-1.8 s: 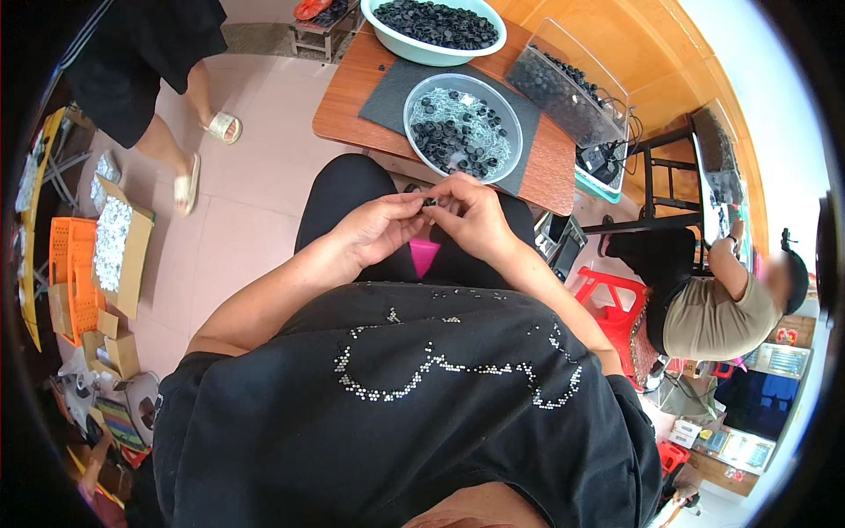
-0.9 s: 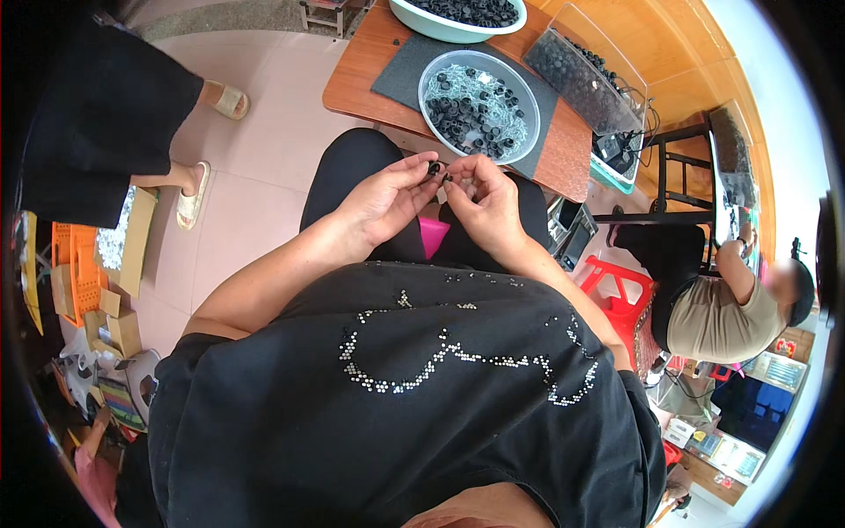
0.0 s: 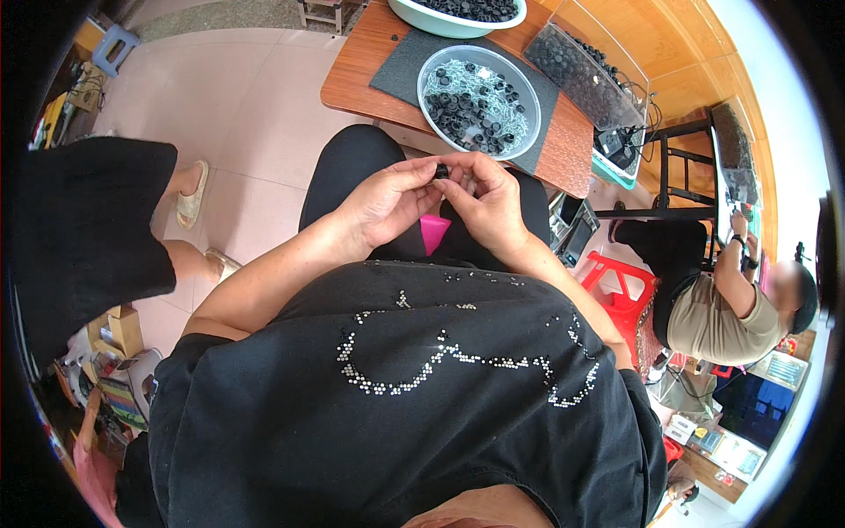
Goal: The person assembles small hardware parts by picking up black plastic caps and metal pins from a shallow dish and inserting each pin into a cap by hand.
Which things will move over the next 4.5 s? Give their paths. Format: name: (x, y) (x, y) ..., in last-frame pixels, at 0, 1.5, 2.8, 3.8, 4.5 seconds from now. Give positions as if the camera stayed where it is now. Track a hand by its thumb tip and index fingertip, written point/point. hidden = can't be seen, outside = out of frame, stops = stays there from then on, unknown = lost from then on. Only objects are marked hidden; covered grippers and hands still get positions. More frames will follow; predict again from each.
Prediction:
left hand: (436, 158)/(455, 158) (430, 162)/(445, 166) (427, 170)/(436, 169) (422, 162)/(430, 159) (431, 158)/(445, 159)
right hand: (443, 180)/(446, 159) (566, 80)/(560, 81) (492, 124)/(489, 124) (483, 120)/(483, 113) (442, 170)/(442, 158)

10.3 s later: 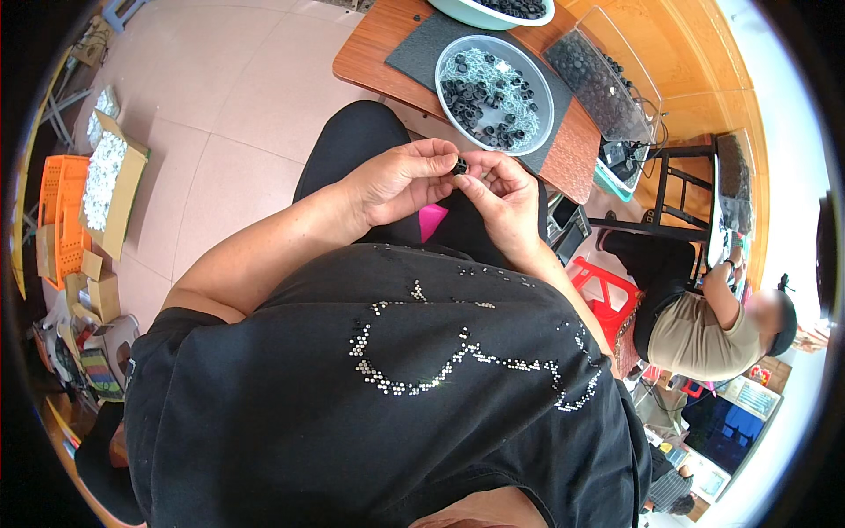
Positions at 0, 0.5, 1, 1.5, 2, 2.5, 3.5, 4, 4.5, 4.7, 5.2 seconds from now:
black plastic cap: (459, 166) (460, 167) (462, 166) (459, 164) (474, 164) (516, 139) hidden hidden hidden hidden hidden
black plastic cap: hidden hidden hidden hidden hidden hidden (505, 123) (432, 153) (442, 167) (434, 159) (438, 155)
left hand: (454, 150)/(461, 150) (451, 153)/(462, 153) (454, 155)/(463, 153) (451, 155)/(462, 156) (441, 139)/(458, 146) (436, 146)/(450, 149) (427, 150)/(438, 149) (427, 142)/(440, 143) (435, 158)/(449, 155) (433, 150)/(445, 147) (434, 146)/(445, 143)
right hand: (462, 175)/(469, 153) (462, 177)/(465, 159) (459, 173)/(463, 156) (456, 171)/(462, 162) (474, 172)/(480, 152) (535, 143)/(520, 142) (503, 123)/(508, 116) (502, 114)/(499, 109) (522, 103)/(522, 101) (521, 111)/(521, 108) (516, 119)/(516, 118)

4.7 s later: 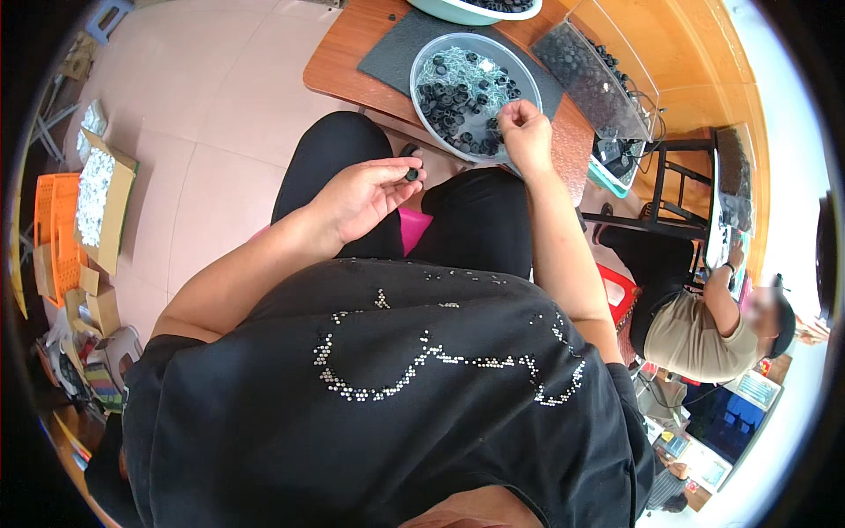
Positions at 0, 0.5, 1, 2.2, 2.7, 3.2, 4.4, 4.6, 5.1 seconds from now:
left hand: (409, 166)/(423, 161) (410, 162)/(422, 157) (412, 160)/(427, 156) (411, 161)/(420, 167) (411, 163)/(421, 165) (409, 155)/(423, 155) (419, 165)/(426, 169) (420, 166)/(427, 170) (403, 146)/(415, 151)
right hand: (507, 113)/(507, 110) (501, 123)/(502, 121) (441, 166)/(441, 161) (464, 131)/(473, 128) (468, 127)/(476, 122) (433, 169)/(430, 161) (442, 181)/(441, 176) (438, 181)/(439, 176) (437, 175)/(440, 169)

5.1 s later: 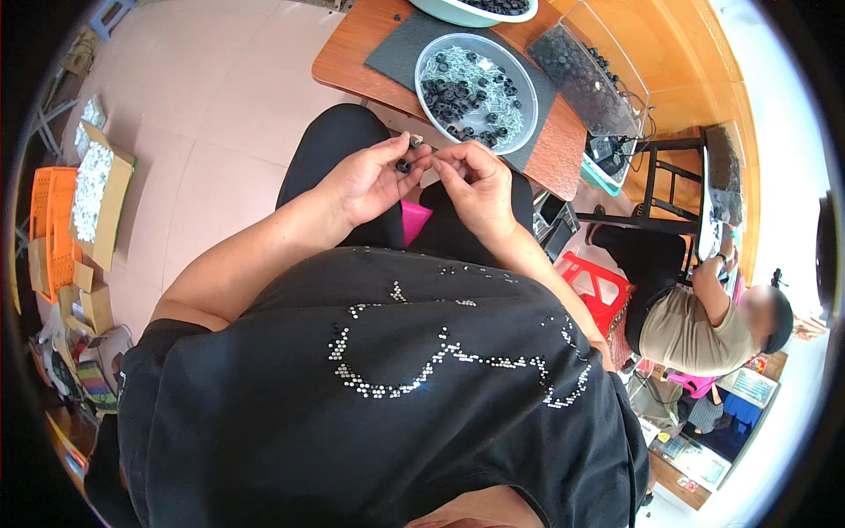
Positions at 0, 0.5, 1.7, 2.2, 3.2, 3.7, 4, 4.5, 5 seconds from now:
black plastic cap: (403, 166) (412, 165) (423, 172) (426, 168) (429, 160) (433, 165) stops
left hand: (408, 134)/(419, 139) (408, 139)/(418, 143) (421, 153)/(431, 158) (422, 153)/(429, 153) (420, 148)/(431, 144) (424, 152)/(438, 148) stops
right hand: (440, 161)/(443, 155) (431, 170)/(433, 156) (430, 178)/(436, 165) (444, 167)/(447, 155) (446, 171)/(451, 160) (438, 173)/(447, 155) stops

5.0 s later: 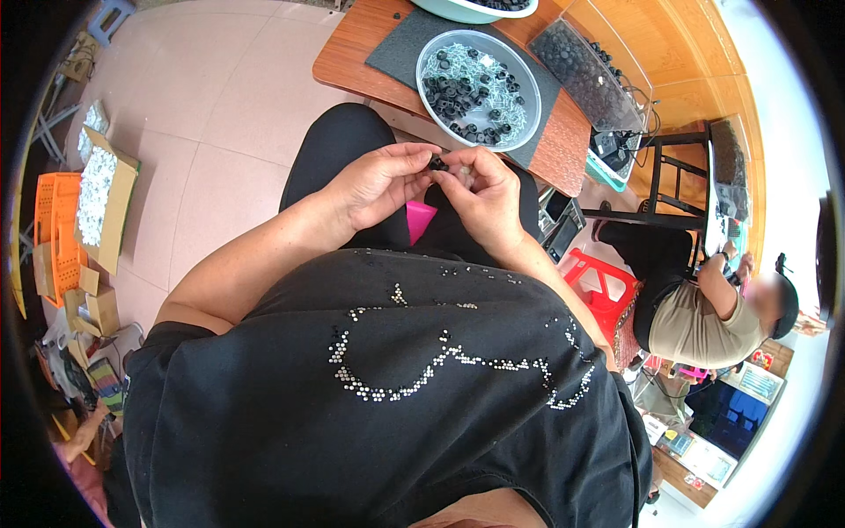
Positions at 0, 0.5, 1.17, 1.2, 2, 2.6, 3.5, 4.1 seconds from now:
black plastic cap: (437, 164) (438, 174) (438, 182) (439, 180) (440, 175) hidden hidden hidden
left hand: (427, 148)/(440, 147) (433, 156)/(444, 155) (438, 165)/(454, 163) (437, 164)/(455, 162) (436, 165)/(456, 157) (417, 167)/(430, 162) (416, 153)/(427, 155) (419, 149)/(428, 151)
right hand: (441, 172)/(451, 159) (434, 186)/(438, 162) (437, 192)/(437, 179) (437, 191)/(438, 178) (437, 182)/(445, 175) (595, 66)/(589, 66) (447, 149)/(446, 142) (436, 150)/(437, 140)

